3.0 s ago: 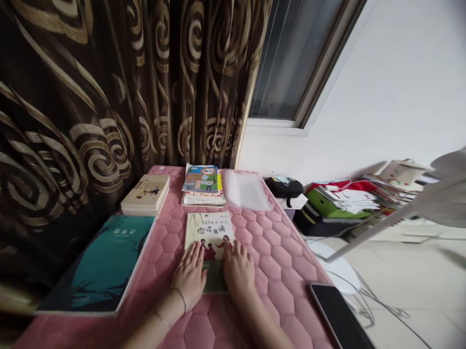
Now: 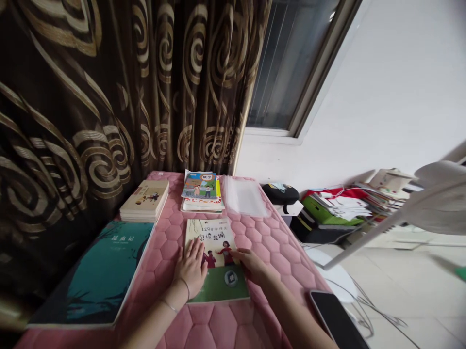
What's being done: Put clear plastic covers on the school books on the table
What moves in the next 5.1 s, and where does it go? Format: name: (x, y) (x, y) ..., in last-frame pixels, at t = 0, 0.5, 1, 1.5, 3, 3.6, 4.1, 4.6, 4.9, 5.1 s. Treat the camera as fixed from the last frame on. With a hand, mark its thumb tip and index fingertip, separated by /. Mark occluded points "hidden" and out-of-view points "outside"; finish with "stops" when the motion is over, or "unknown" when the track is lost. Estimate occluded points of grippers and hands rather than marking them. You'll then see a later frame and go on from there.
cream and green school book: (213, 258) (204, 203) (210, 252) (214, 257) (216, 266) (216, 271) stops
left hand: (203, 261)/(204, 244) (227, 236)/(230, 224) (205, 299)/(212, 296) (179, 286)/(189, 275) (211, 295)/(216, 279) (212, 304)/(217, 285) (212, 309)/(218, 284) (207, 302)/(217, 285) (204, 306)/(215, 287) (202, 299)/(213, 287)
right hand: (229, 252)/(228, 256) (225, 223)/(219, 221) (221, 280)/(214, 274) (239, 287)/(232, 278) unknown

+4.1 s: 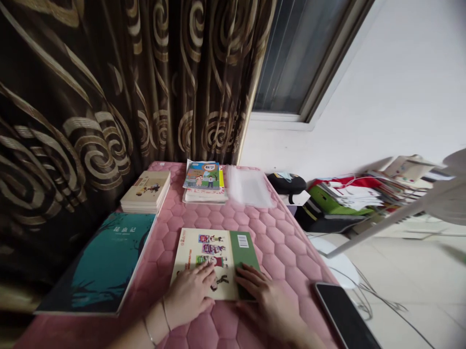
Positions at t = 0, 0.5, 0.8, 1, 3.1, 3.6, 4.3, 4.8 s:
left hand: (214, 299)/(220, 275) (209, 292)/(219, 276) (206, 296)/(217, 278) (204, 290)/(215, 278) (192, 202)/(191, 202) (185, 220)/(184, 213) (188, 228)/(186, 216) (189, 228)/(184, 225)

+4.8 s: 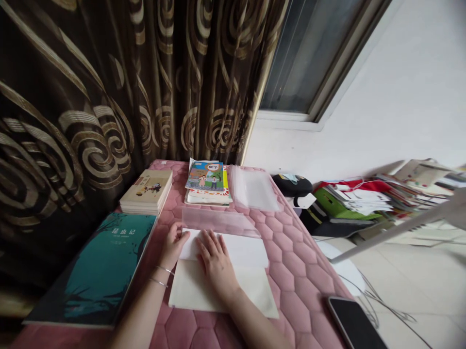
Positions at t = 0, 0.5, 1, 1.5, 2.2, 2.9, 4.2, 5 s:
left hand: (191, 232)/(185, 228) (193, 233)/(187, 224) (190, 229)/(184, 216) stops
right hand: (202, 253)/(196, 239) (203, 253)/(198, 239) (223, 240)/(219, 229) (252, 227)/(257, 219) (257, 229)/(258, 216) (259, 229)/(264, 213) (257, 232)/(264, 235) (260, 227)/(262, 225)

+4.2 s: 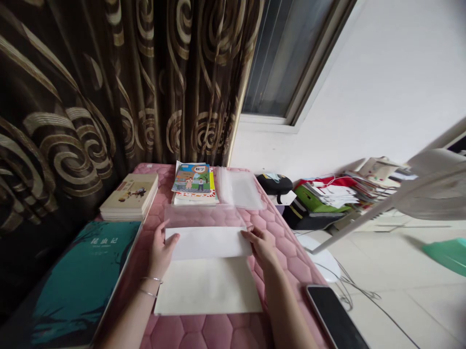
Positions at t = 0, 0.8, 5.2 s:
right hand: (242, 231)/(249, 234) (243, 226)/(246, 225) (244, 232)/(240, 236)

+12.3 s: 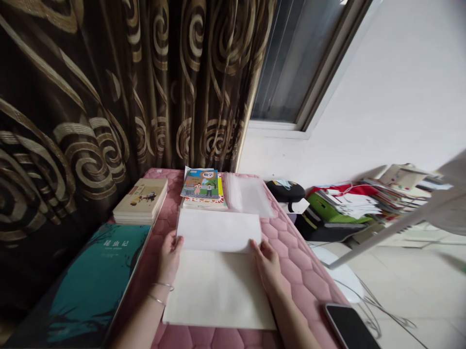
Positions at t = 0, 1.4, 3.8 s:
clear plastic book cover: (219, 227) (218, 224) (214, 217)
left hand: (184, 236)/(181, 232) (184, 236)/(180, 231) (186, 221)/(183, 221)

